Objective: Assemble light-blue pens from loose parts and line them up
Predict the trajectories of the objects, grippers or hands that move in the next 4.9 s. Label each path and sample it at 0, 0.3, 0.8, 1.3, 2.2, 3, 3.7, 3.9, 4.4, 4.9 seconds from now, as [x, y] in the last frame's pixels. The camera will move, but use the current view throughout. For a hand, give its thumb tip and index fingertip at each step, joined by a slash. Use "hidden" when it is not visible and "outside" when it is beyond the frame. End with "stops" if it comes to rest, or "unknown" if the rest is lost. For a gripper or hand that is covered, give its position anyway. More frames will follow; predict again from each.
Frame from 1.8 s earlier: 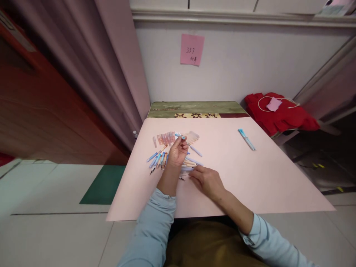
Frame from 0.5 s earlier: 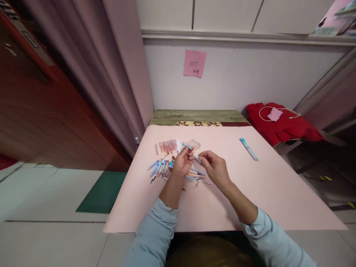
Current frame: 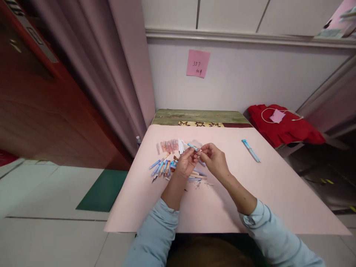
light-blue pen top section: [192, 147] [193, 147] [183, 144] [184, 145] [195, 148] [199, 152] [193, 149] [183, 144] stops
left hand: [194, 149]/[194, 148] [195, 150]/[194, 150] [181, 145]/[182, 146] [183, 145]/[184, 146] [195, 149]/[195, 150] [202, 153]/[200, 155] [192, 147]/[192, 150] [181, 145]/[181, 146] [179, 145]/[180, 145] [182, 146]/[183, 146]
right hand: [199, 152]/[202, 151] [199, 151]/[202, 151] [204, 154]/[206, 158] [201, 186]/[200, 186] [207, 161]/[208, 162] [205, 154]/[206, 156] [211, 152]/[211, 156] [212, 163]/[212, 166] [213, 172]/[212, 174] [203, 168]/[202, 171]

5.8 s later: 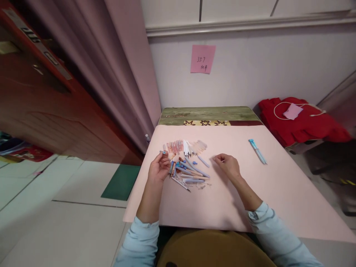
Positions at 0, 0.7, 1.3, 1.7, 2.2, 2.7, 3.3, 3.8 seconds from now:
light-blue pen top section: [164, 152] [165, 155] [169, 158] [174, 157] [177, 157] [176, 158] [174, 160] [174, 160]
lavender pen barrel: [203, 161] [205, 165] [207, 169] [221, 183] stops
left hand: [163, 153]/[163, 153] [164, 155]/[165, 155] [169, 158]/[170, 158] [173, 157]/[174, 158] [177, 157]/[178, 157] [176, 158]/[176, 158] stops
right hand: [216, 159]/[216, 162] [193, 161]/[193, 163] [203, 156]/[205, 160] [211, 158]/[213, 163] [209, 168]/[211, 171] [210, 174]/[209, 176] [202, 181]/[205, 176] [204, 181]/[206, 177]

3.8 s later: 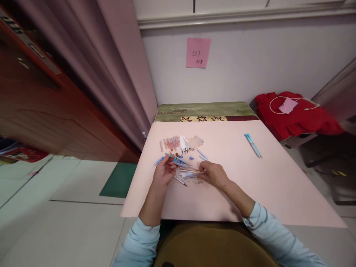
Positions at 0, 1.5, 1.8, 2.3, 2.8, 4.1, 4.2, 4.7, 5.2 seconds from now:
light-blue pen top section: [170, 156] [168, 156] [168, 155] [170, 156] [176, 157] [188, 156] [188, 156] [172, 153] [167, 154]
white pen refill: [180, 180] [180, 180] [180, 180] [179, 178] [206, 164] [203, 163] [202, 163] [186, 156] [178, 157]
left hand: [170, 155]/[170, 155] [168, 156]/[168, 156] [168, 155]/[168, 155] [169, 156]/[169, 157] [175, 157]/[175, 156] [192, 159]/[191, 156] [193, 159]/[191, 157] [176, 155]/[175, 153] [171, 156]/[171, 152]
right hand: [200, 176]/[202, 172] [198, 172]/[199, 173] [186, 181]/[188, 181] [186, 182]/[184, 182] [211, 166]/[211, 169] [215, 169]/[213, 170] [213, 168]/[211, 170] [217, 159]/[217, 161] [211, 163]/[211, 165]

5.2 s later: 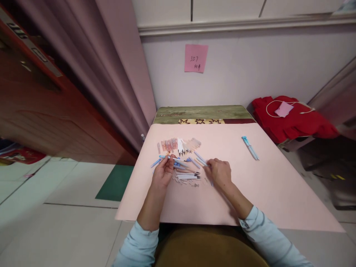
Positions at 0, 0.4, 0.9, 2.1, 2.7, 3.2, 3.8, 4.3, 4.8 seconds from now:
light-blue pen top section: [164, 156] [164, 155] [167, 152] [176, 153] [184, 154] [188, 153] [189, 152] stops
white pen refill: [175, 159] [174, 157] [177, 155] [184, 157] hidden hidden hidden hidden hidden
left hand: [167, 158]/[168, 154] [169, 156]/[168, 154] [172, 154]/[171, 153] [178, 154]/[177, 152] [190, 157]/[190, 156] [193, 155]/[195, 154] [196, 153]/[195, 155] [196, 154]/[195, 155] [198, 155]/[198, 156]
right hand: [208, 166]/[208, 167] [208, 163]/[207, 162] [210, 166]/[208, 166] [207, 166]/[206, 166] [205, 165]/[204, 165] [207, 164]/[207, 165] [208, 161]/[208, 157] [209, 161]/[206, 170] [205, 162]/[206, 167]

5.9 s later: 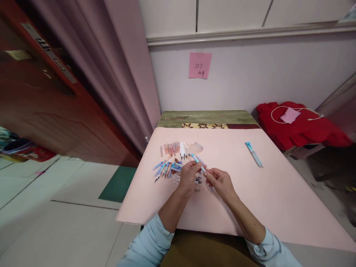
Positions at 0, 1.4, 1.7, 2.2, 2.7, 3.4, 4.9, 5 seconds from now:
light-blue pen top section: [195, 158] [201, 156] [192, 157] [191, 157] [193, 161] [199, 167] [248, 144] [248, 145]
light-blue pen barrel: [204, 171] [209, 169] [203, 167] [204, 168] [205, 171] [207, 179] [256, 156] [256, 157]
clear pen cap: [165, 150] [167, 151] [186, 156] [188, 155] [190, 158] [198, 162] hidden hidden
left hand: [203, 163]/[204, 165] [174, 155]/[173, 155] [186, 155]/[186, 155] [187, 155]/[189, 153] [191, 157]/[191, 153] [199, 160]/[196, 157] [188, 188]/[188, 187] [188, 188]/[189, 186]
right hand: [204, 173]/[205, 177] [211, 172]/[210, 175] [209, 174]/[207, 174] [211, 175]/[209, 176] [211, 176]/[209, 177] [208, 183]/[208, 181] [261, 156]/[261, 158] [261, 156]/[262, 158]

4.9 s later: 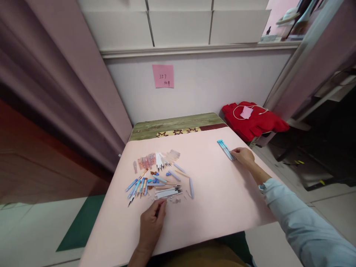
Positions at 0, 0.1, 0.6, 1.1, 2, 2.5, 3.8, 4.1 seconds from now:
left hand: [166, 204]/[168, 202] [166, 205]/[168, 202] [166, 204]/[168, 200] [166, 205]/[168, 203] [125, 187]/[125, 183] [130, 188]/[133, 185] [161, 182]/[164, 182] [162, 180]/[164, 182]
right hand: [232, 152]/[233, 154] [232, 152]/[233, 154] [231, 152]/[232, 155] [222, 153]/[221, 153] [196, 170]/[197, 170] stops

